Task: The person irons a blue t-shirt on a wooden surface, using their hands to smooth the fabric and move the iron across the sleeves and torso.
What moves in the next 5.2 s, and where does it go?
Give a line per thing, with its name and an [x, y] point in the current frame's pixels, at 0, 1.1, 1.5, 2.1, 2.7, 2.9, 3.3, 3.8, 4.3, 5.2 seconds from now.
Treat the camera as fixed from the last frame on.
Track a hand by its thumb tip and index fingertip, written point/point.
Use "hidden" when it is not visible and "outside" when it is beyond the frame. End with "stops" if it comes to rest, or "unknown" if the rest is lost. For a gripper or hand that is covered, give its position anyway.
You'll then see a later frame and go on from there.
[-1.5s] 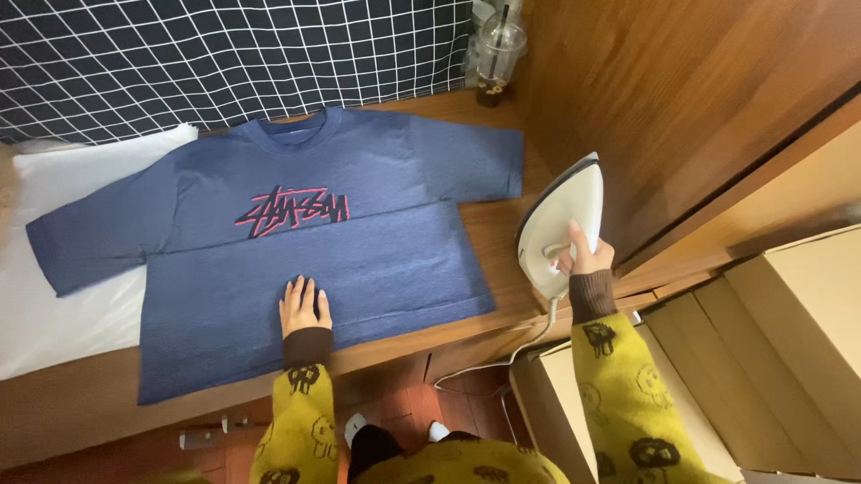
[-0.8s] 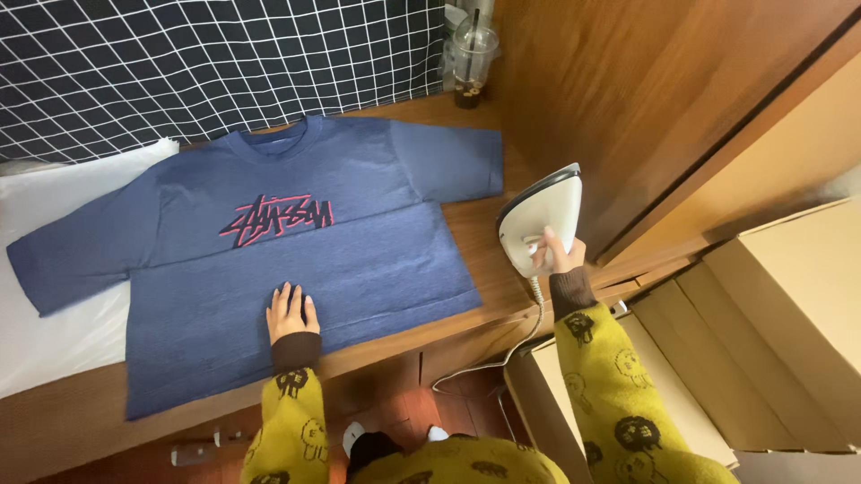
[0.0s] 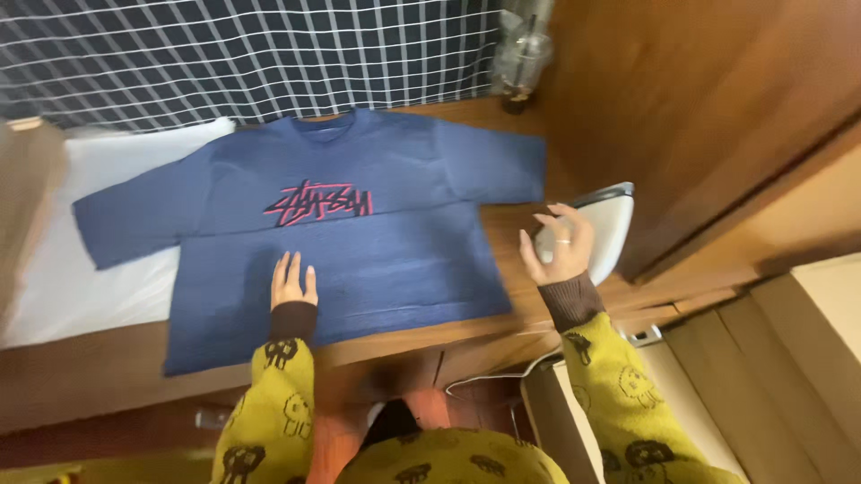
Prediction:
blue t-shirt: [330, 235] [330, 235] [343, 212] [332, 200] [337, 267] [349, 336] outside outside outside outside
left hand: [309, 270]/[297, 254] [267, 146]/[257, 133] [264, 138]/[252, 127] [234, 124]/[222, 130] [180, 205]/[167, 218] [164, 315]/[152, 323] [186, 461]/[168, 462] [278, 437]/[270, 428] [403, 405]/[395, 396] [444, 447]/[427, 442]
right hand: [524, 230]/[539, 215] [407, 143]/[411, 123] [399, 127]/[405, 107] [413, 127]/[417, 114] [457, 215]/[467, 209] [490, 292]/[506, 293] [579, 361]/[598, 374] [513, 379]/[522, 394] [429, 431]/[426, 428] outside/[441, 463]

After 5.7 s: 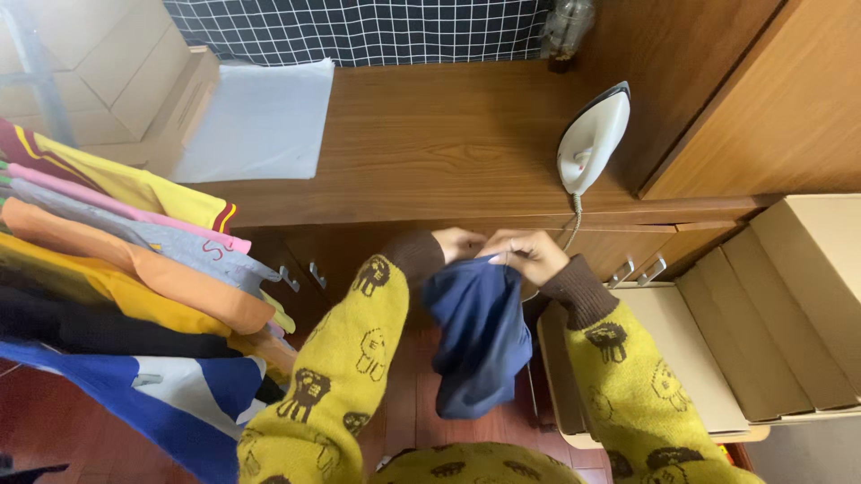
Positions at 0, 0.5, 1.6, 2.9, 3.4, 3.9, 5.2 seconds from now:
blue t-shirt: [478, 329] [498, 331] [481, 319] [432, 262] [408, 213] [398, 150] [405, 138]
left hand: [486, 247]/[489, 254] [512, 259]/[512, 233] [484, 261]/[471, 258] [285, 223]/[289, 224] [282, 160]/[283, 163] [300, 99]/[297, 102] [314, 57]/[312, 65]
right hand: [484, 258]/[474, 256] [508, 245]/[506, 235] [497, 251]/[494, 249] [590, 195]/[596, 196] [538, 140]/[544, 141] [512, 90]/[517, 91] [486, 52]/[492, 52]

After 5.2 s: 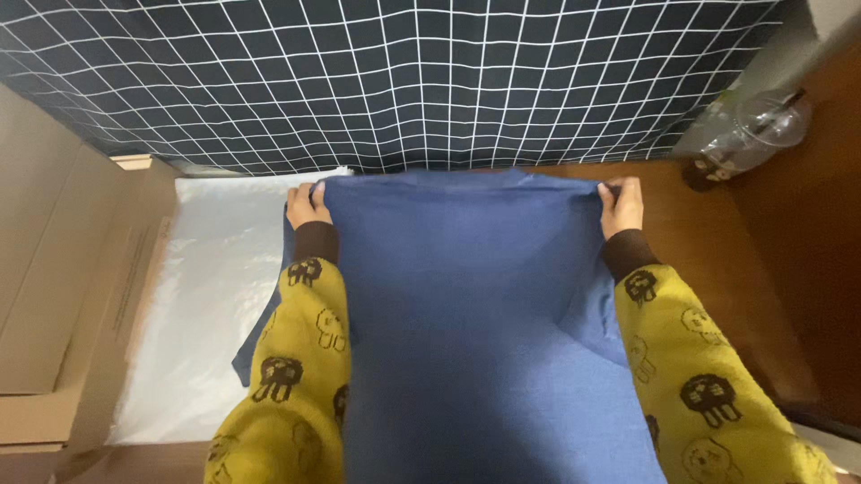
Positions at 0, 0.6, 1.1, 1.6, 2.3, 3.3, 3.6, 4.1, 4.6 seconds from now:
left hand: [320, 182]/[316, 190] [406, 215]/[398, 205] [426, 201]/[414, 187] [430, 198]/[416, 183] [518, 238]/[507, 215] [516, 243]/[506, 221] [518, 243]/[508, 222] [518, 243]/[507, 221] [545, 229]/[543, 203]
right hand: [601, 184]/[612, 184] [513, 225]/[521, 203] [491, 208]/[506, 181] [494, 200]/[507, 177] [538, 274]/[557, 241] [701, 230]/[705, 228] [710, 235]/[750, 224] [650, 244]/[672, 230] [680, 249]/[706, 241]

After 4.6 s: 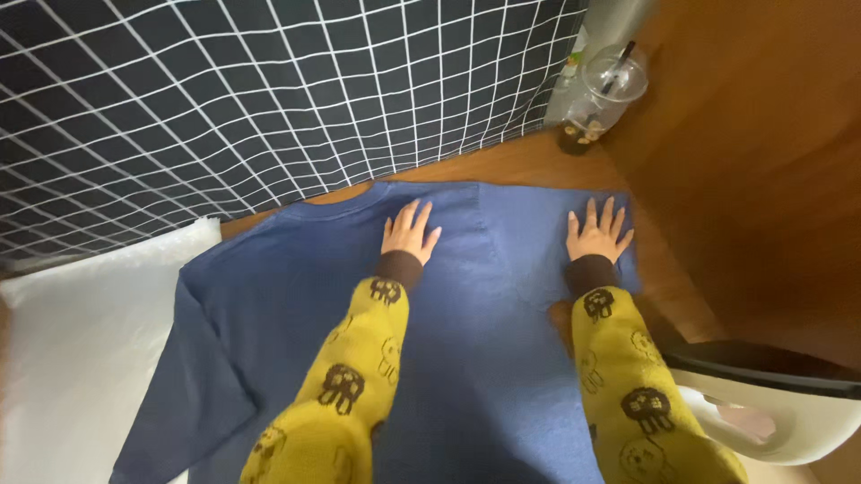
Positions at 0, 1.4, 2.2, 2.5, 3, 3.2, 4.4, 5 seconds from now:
blue t-shirt: [414, 343] [414, 343] [387, 366] [398, 360] [397, 356] [396, 352] [388, 354] [388, 354]
left hand: [438, 231]/[429, 204] [305, 376]/[259, 341] [272, 402]/[223, 370] [223, 383]/[214, 388] [110, 398]/[81, 419] [87, 392]/[55, 400] [157, 376]/[137, 360] [197, 322]/[183, 305]
right hand: [570, 217]/[592, 203] [379, 296]/[372, 260] [362, 301]/[361, 272] stops

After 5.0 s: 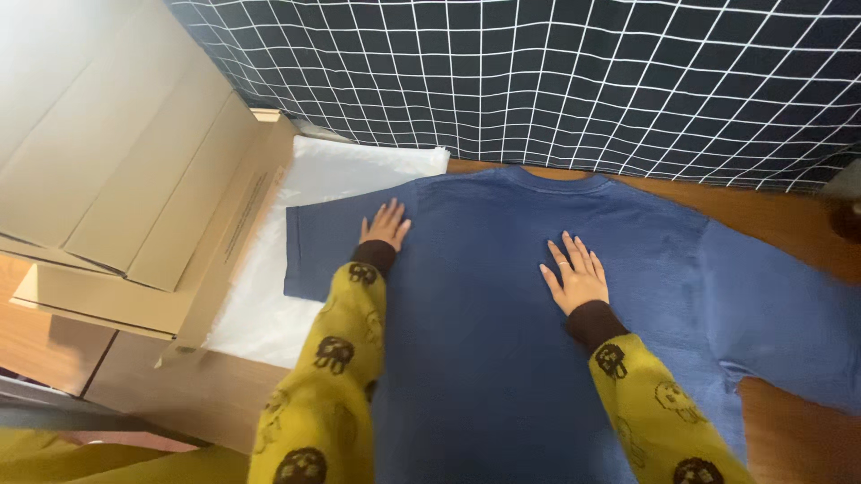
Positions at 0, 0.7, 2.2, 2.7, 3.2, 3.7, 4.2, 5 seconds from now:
left hand: [405, 220]/[398, 204] [414, 202]/[400, 188] [511, 203]/[498, 178] [473, 208]/[459, 188] [444, 220]/[432, 199] [439, 266]/[420, 241] [460, 321]/[440, 291] [404, 360]/[387, 330]
right hand: [542, 269]/[550, 245] [542, 269]/[548, 245] [588, 208]/[610, 188] [599, 224]/[614, 202] [628, 241]/[656, 221] [640, 292]/[668, 268] [604, 349]/[629, 321] [662, 423]/[697, 398]

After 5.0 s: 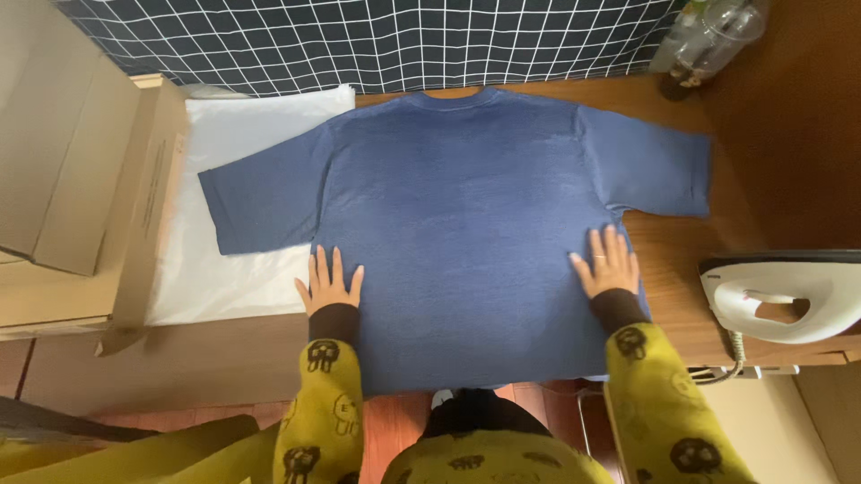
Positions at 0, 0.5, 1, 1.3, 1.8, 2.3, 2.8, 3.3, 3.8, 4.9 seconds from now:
white clothes iron: [783, 298] [783, 298] [783, 298] [783, 298] [783, 298] [777, 286] [714, 355] [518, 363] [486, 352] [660, 361]
left hand: [360, 272]/[337, 253] [426, 300]/[404, 273] [436, 317]/[410, 285] [442, 330]/[416, 306] [441, 338]/[412, 318] [493, 332]/[468, 315] [493, 334]/[467, 316] [461, 329]/[451, 312] [449, 329]/[437, 303] [452, 328]/[441, 305]
right hand: [574, 259]/[593, 231] [486, 306]/[495, 271] [516, 320]/[524, 289] [533, 336]/[544, 299] [717, 332]/[745, 310] [753, 312]/[766, 319] [733, 328]/[741, 334] [506, 354]/[508, 346] [473, 343]/[477, 337] [667, 346]/[668, 349]

